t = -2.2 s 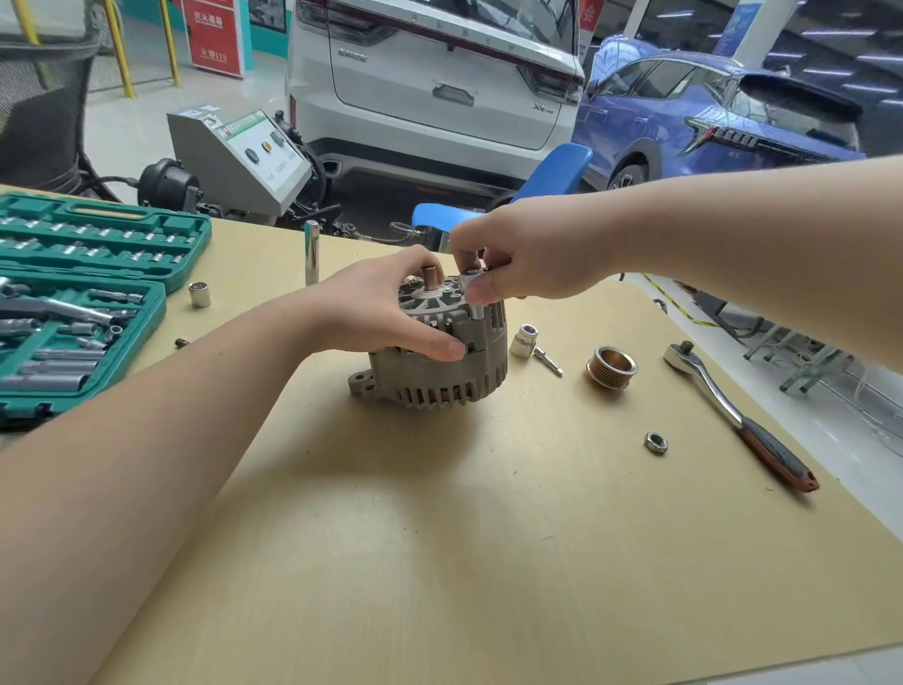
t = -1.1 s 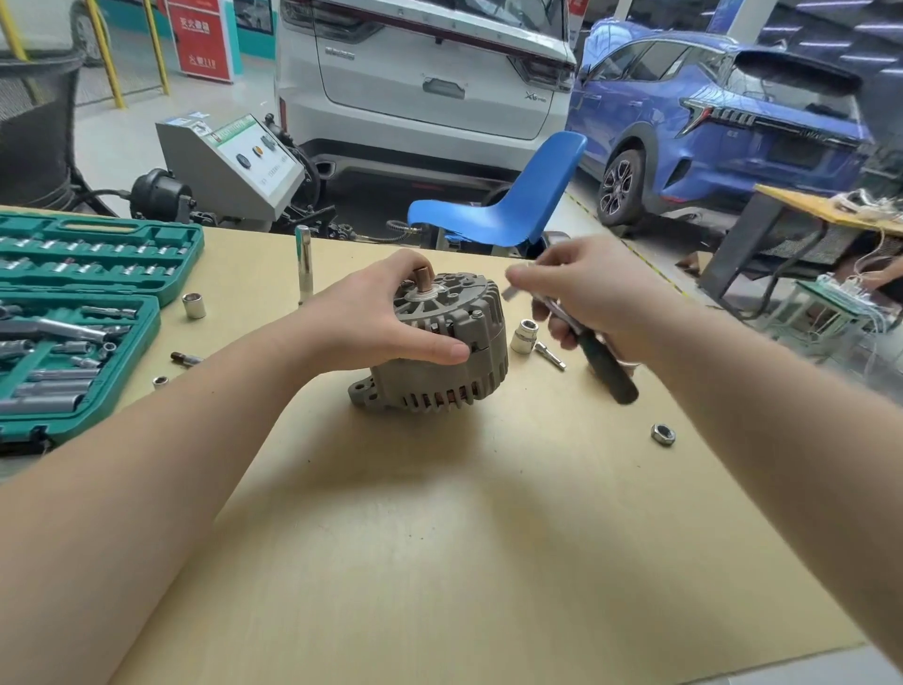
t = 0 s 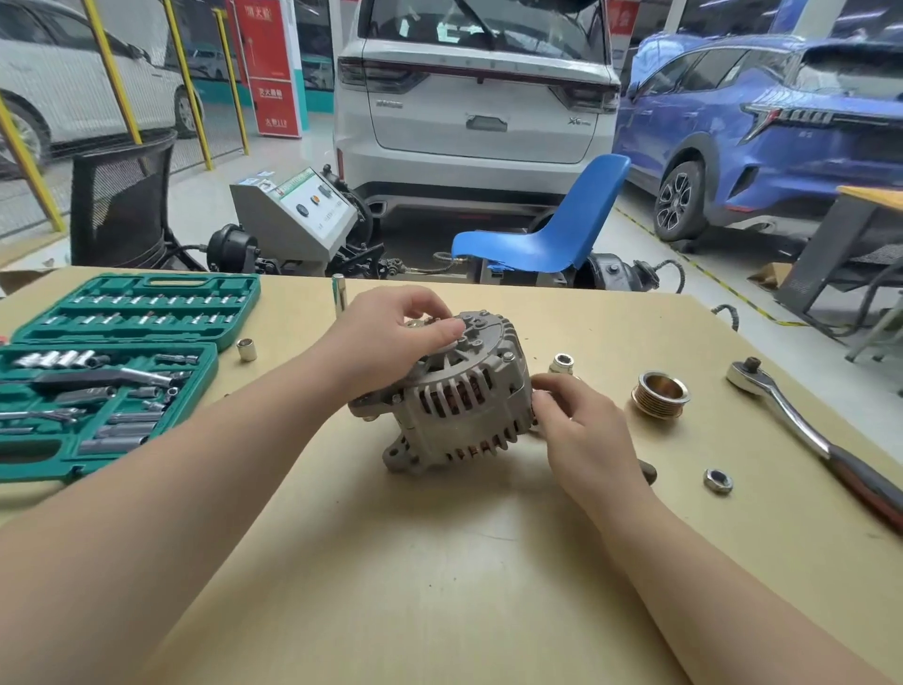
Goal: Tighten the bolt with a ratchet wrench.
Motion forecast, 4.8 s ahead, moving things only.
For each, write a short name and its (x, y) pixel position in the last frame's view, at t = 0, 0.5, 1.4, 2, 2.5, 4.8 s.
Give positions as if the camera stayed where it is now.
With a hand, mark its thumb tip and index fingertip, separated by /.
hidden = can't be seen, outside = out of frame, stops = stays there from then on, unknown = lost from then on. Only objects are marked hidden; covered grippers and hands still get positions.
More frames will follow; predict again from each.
gray alternator: (454, 393) (452, 399) (408, 369) (375, 371) (404, 378) (411, 383)
left hand: (461, 317)/(455, 327) (544, 317)/(489, 342) (443, 274)/(442, 297) (365, 281)/(383, 298) (356, 287)/(386, 301) (450, 293)/(431, 314)
right hand: (542, 393)/(519, 385) (525, 361)/(499, 394) (427, 344)/(454, 343) (368, 330)/(408, 326) (405, 325)/(427, 310) (435, 378)/(461, 364)

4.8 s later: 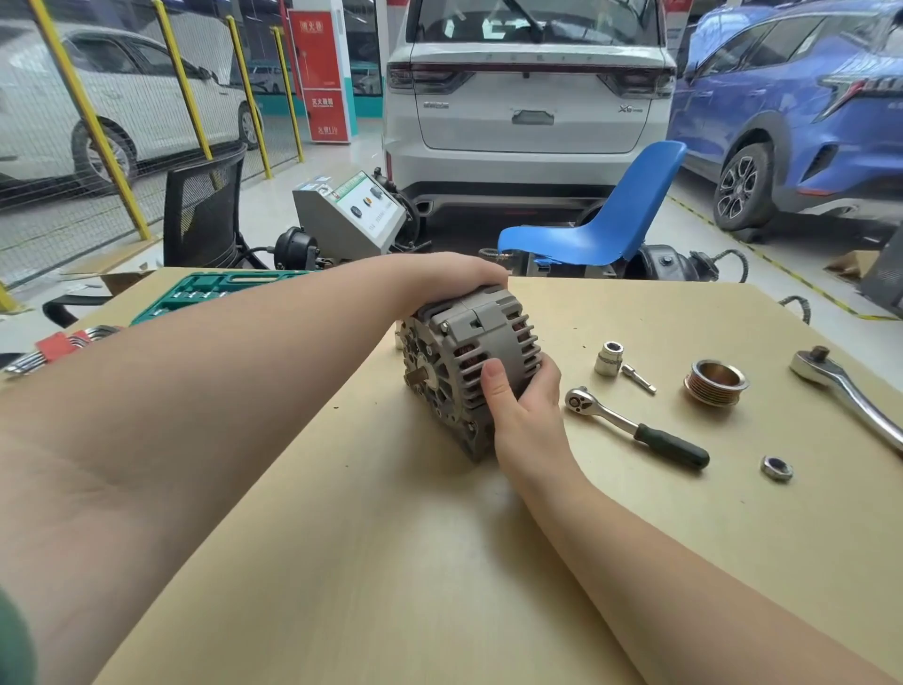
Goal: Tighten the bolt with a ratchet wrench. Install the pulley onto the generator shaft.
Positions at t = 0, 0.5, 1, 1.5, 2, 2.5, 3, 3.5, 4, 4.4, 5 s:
gray alternator: (466, 364) (433, 363) (416, 382) (457, 372) stops
brass-colored grooved pulley: (714, 383) (714, 383) (714, 383) (714, 383) (714, 383) (701, 363) (559, 290) (466, 258) (442, 267) (441, 271) (440, 291)
left hand: (502, 281)/(484, 302) (439, 278)/(432, 308) (378, 305)/(401, 317) (419, 322)/(414, 308) (407, 305)/(425, 311) (402, 306)/(426, 319) stops
right hand: (490, 358)/(513, 347) (454, 386)/(488, 336) (435, 418)/(455, 342) (516, 388)/(516, 325) (604, 339)/(600, 313) (680, 370)/(696, 348) (574, 257)/(538, 271) (477, 221)/(453, 238) (450, 236)/(426, 250) (448, 245)/(426, 256) (439, 276)/(415, 274)

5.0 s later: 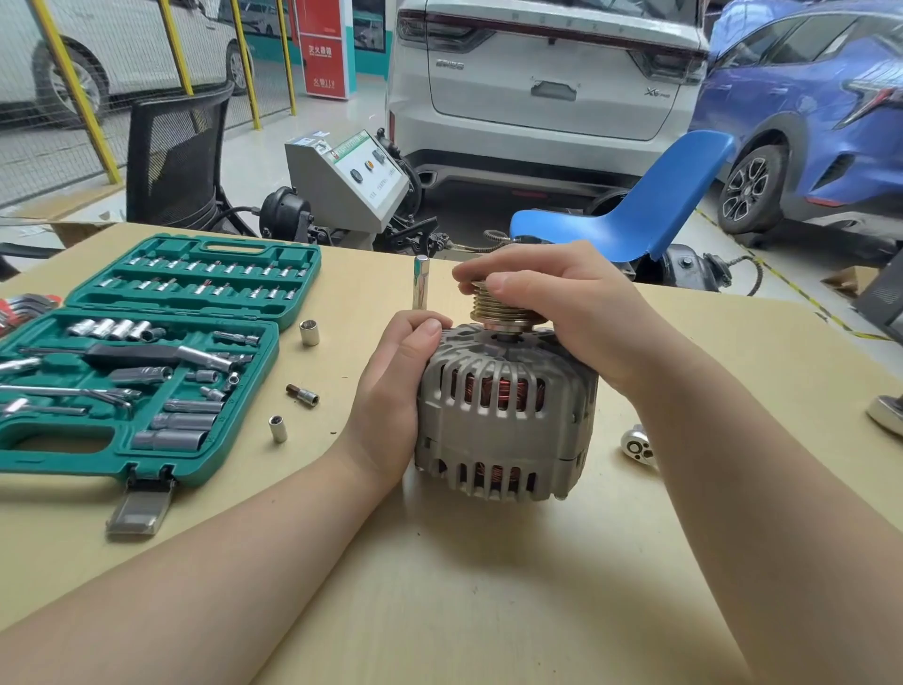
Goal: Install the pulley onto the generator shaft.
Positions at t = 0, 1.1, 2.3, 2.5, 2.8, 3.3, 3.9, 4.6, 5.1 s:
gray alternator: (505, 411) (502, 414) (502, 411) (502, 412) (502, 414) (512, 432) (565, 490) (567, 497) (563, 499)
brass-colored grooved pulley: (505, 305) (499, 323) (535, 314) (534, 315) (532, 315) (542, 336) (635, 439) (625, 441) (619, 442)
steel hex nut: outside outside outside (876, 525) (828, 457) (644, 235) (740, 320) (774, 448) (723, 463)
left hand: (436, 321)/(456, 331) (432, 320)/(455, 333) (555, 322)/(517, 257) (554, 325)/(515, 258) (558, 326)/(511, 255) (547, 393)/(521, 275) (593, 483)/(606, 346) (589, 500)/(617, 389) (602, 504)/(613, 407)
right hand: (496, 279)/(459, 272) (478, 278)/(476, 299) (832, 499)/(827, 483) (853, 529)/(835, 513) (793, 448)/(781, 445) (600, 265)/(585, 236) (641, 327)/(616, 299) (629, 424)/(595, 408) (605, 458)/(579, 435)

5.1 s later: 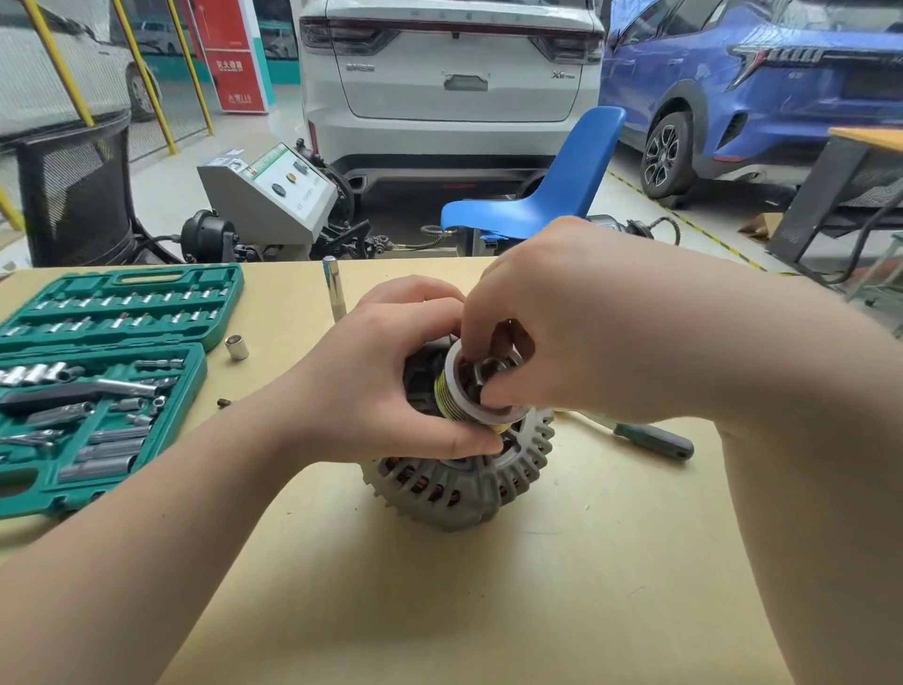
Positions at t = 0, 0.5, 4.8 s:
right hand: (472, 401)/(454, 387) (481, 396)/(477, 379) (464, 333)/(488, 322)

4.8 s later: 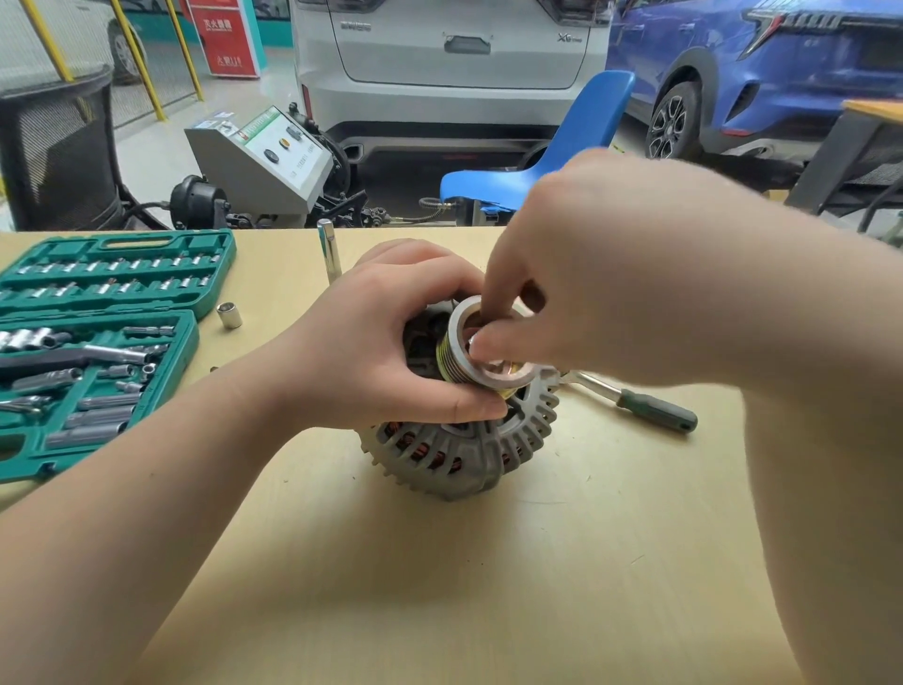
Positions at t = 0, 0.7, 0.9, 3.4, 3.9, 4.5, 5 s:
large chrome socket: hidden (579, 317) (581, 298) hidden (499, 328) stops
left hand: (492, 402)/(496, 318) (494, 385)/(492, 352) (495, 383)/(501, 285) (497, 385)/(493, 293) (499, 384)/(499, 291) stops
right hand: (468, 295)/(492, 285) (569, 323)/(576, 306) (574, 304)/(587, 298) unknown

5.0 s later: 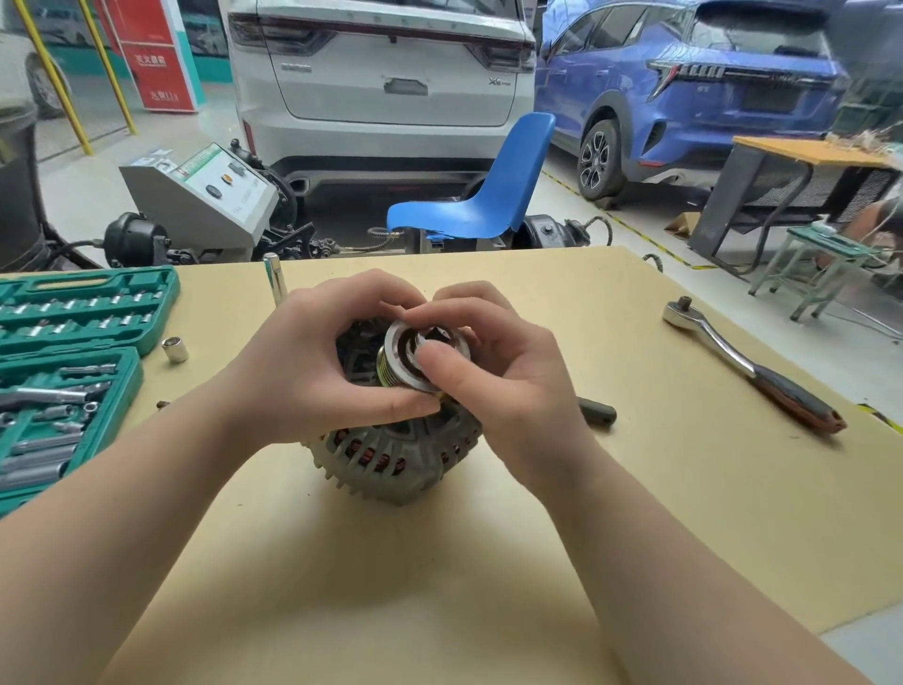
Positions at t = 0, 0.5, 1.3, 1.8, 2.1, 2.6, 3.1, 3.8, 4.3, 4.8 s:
large chrome socket: (435, 343) (436, 339) (435, 341) (431, 342) (500, 290) (485, 320) (431, 339) stops
right hand: (423, 351)/(408, 327) (415, 355)/(436, 340) (419, 348)/(420, 317) (427, 350)/(418, 324) (535, 272)/(511, 253) (516, 303)/(499, 279) (438, 347)/(440, 312) (426, 346)/(431, 339) (440, 338)/(437, 324) (452, 335)/(430, 316)

